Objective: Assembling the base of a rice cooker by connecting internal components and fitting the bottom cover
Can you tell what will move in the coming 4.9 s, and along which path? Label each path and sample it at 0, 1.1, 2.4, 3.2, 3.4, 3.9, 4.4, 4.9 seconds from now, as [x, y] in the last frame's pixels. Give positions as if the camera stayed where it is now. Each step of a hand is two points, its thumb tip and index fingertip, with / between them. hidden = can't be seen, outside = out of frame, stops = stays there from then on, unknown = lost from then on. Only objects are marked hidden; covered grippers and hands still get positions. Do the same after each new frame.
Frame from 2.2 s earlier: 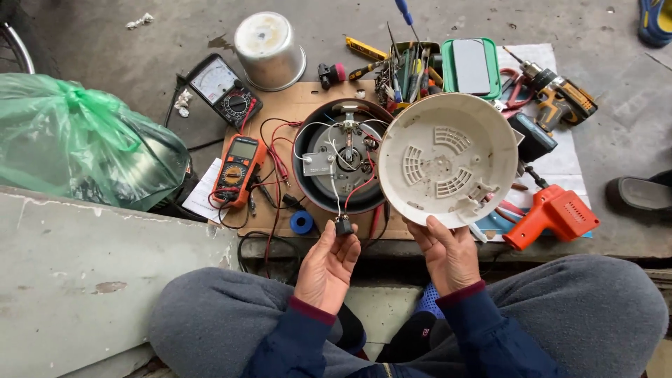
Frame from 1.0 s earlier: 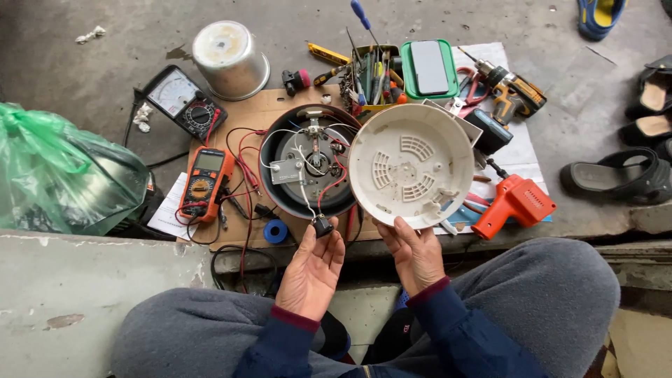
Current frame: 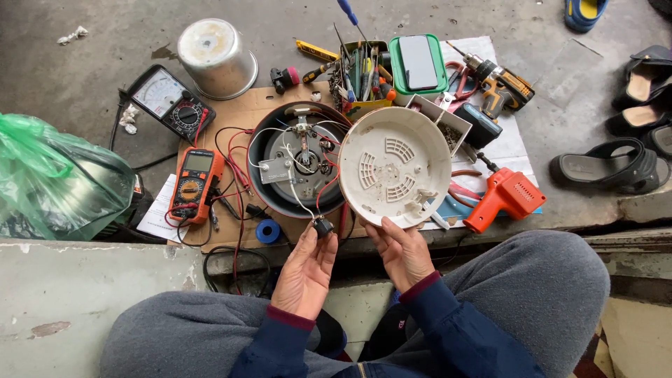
white round plastic bottom cover: [395, 168] [415, 170] [410, 164] [399, 168] [399, 169] [399, 169] [407, 172] [410, 175]
black wired power socket: [322, 226] [330, 221] [341, 223] [333, 228] [333, 230] [332, 230] [328, 223] [327, 232]
left hand: [309, 237]/[318, 223] [316, 230]/[325, 215] [326, 233]/[335, 217] [322, 238]/[327, 221] [323, 239]/[327, 222] [322, 239]/[326, 222] [317, 234]/[323, 219] [315, 241]/[320, 223]

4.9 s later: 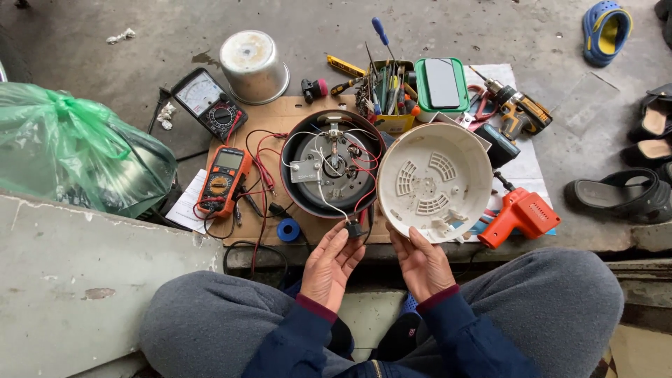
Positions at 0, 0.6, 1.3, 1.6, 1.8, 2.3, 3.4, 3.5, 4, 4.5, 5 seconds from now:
white round plastic bottom cover: [435, 183] [426, 175] [409, 165] [424, 171] [443, 183] [432, 187] stops
black wired power socket: [354, 229] [349, 233] [343, 238] [343, 238] [343, 238] [344, 237] [349, 234] stops
left hand: [341, 236]/[346, 221] [372, 220]/[347, 196] [345, 185]/[345, 176] [329, 177]/[324, 167] [316, 227]/[305, 217] [346, 244]/[343, 230] [353, 243]/[346, 228] [354, 242]/[346, 227] [352, 241]/[346, 227] [355, 239]/[345, 228] [353, 238]/[345, 233]
right hand: [413, 234]/[409, 215] [402, 235]/[399, 215] [458, 217]/[452, 194] [443, 238]/[449, 213] [426, 249]/[437, 225] [409, 247]/[420, 227] [412, 245]/[416, 227] [412, 245]/[416, 227] [411, 246]/[419, 226] [405, 244]/[425, 224] [407, 244]/[428, 222]

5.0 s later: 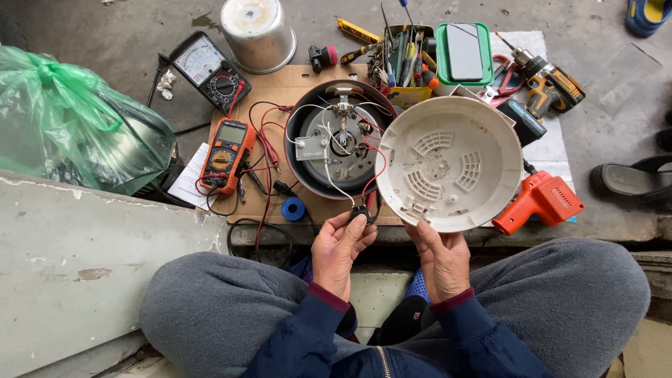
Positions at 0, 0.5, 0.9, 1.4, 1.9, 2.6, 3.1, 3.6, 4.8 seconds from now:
white round plastic bottom cover: [448, 164] [449, 164] [443, 163] [434, 165] [366, 169] [332, 183] [333, 192] [353, 189] [363, 130]
red flowered rice cooker body: [340, 139] [340, 139] [340, 139] [340, 139] [340, 139] [340, 139] [340, 139] [340, 139] [383, 154]
left hand: [362, 221]/[353, 215] [358, 219]/[353, 214] [356, 219]/[352, 214] [358, 220]/[351, 215] [356, 224]/[349, 219] [348, 227]/[334, 210] [332, 224]/[325, 213] [296, 199]/[294, 194] [306, 167]/[317, 176]
right hand: [418, 228]/[441, 207] [418, 229]/[441, 207] [414, 231]/[444, 207] [405, 233]/[444, 206] [372, 245]/[401, 213] [382, 200]/[406, 187] [378, 196]/[373, 187] [405, 186]/[395, 182] [380, 75]/[389, 84]

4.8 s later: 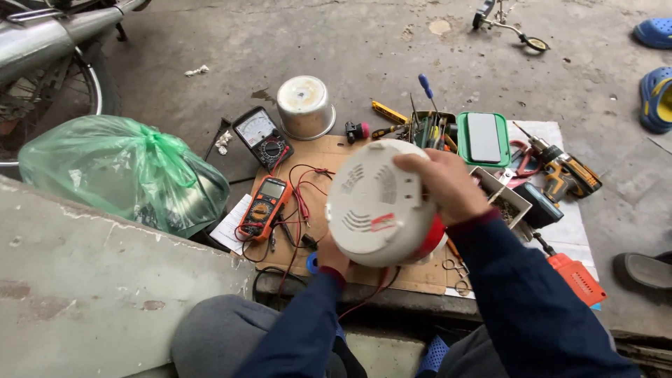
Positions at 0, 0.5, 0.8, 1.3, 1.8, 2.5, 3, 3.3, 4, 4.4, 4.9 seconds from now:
white round plastic bottom cover: [380, 203] [306, 251] [300, 267] [300, 269] [294, 253] [300, 259] [303, 276] stops
black wired power socket: hidden hidden hidden hidden hidden [296, 267] [296, 252] stops
red flowered rice cooker body: [399, 215] [378, 209] [377, 210] stops
left hand: [328, 221]/[338, 229] [355, 318]/[359, 318] unknown
right hand: [397, 162]/[404, 167] [288, 223]/[310, 210] [285, 241]/[304, 227] [288, 241]/[306, 234] [314, 268]/[296, 247] [297, 283]/[291, 256] [297, 266]/[292, 235] [296, 264]/[295, 236] [294, 271]/[288, 245] [302, 267]/[287, 242] [298, 262]/[288, 244]

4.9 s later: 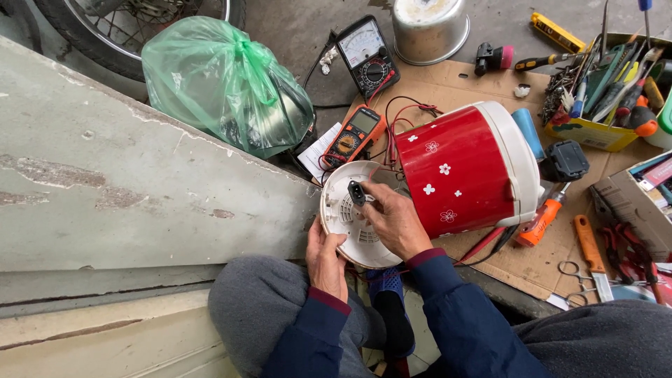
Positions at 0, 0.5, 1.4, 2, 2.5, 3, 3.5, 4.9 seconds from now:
left hand: [347, 236]/[324, 210] [347, 233]/[324, 209] [351, 228]/[326, 207] [358, 219]/[329, 202] [373, 218]/[333, 200] [372, 221]/[333, 203] [370, 225]/[332, 206] [365, 225]/[342, 205]
right hand: [363, 205]/[357, 184] [366, 196]/[356, 187] [358, 203]/[360, 194] [357, 206]/[360, 196] [355, 205]/[359, 194] [362, 202]/[360, 196] [359, 210]/[357, 200] [362, 216]/[362, 206]

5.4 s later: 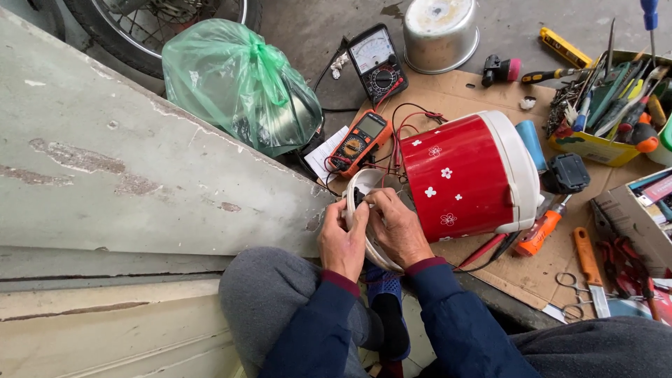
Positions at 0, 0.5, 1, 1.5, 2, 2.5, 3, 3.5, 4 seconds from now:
left hand: [366, 206]/[351, 201] [359, 198]/[338, 192] [356, 197]/[337, 190] [357, 198]/[342, 185] [358, 214]/[344, 179] [355, 220]/[344, 176] [353, 218]/[339, 179] stops
right hand: [368, 212]/[366, 205] [366, 212]/[361, 205] [365, 209]/[360, 204] [364, 211]/[359, 205] [362, 206]/[362, 198] [365, 200]/[361, 184] [366, 197]/[361, 183] [362, 199]/[361, 183] [360, 199]/[361, 183]

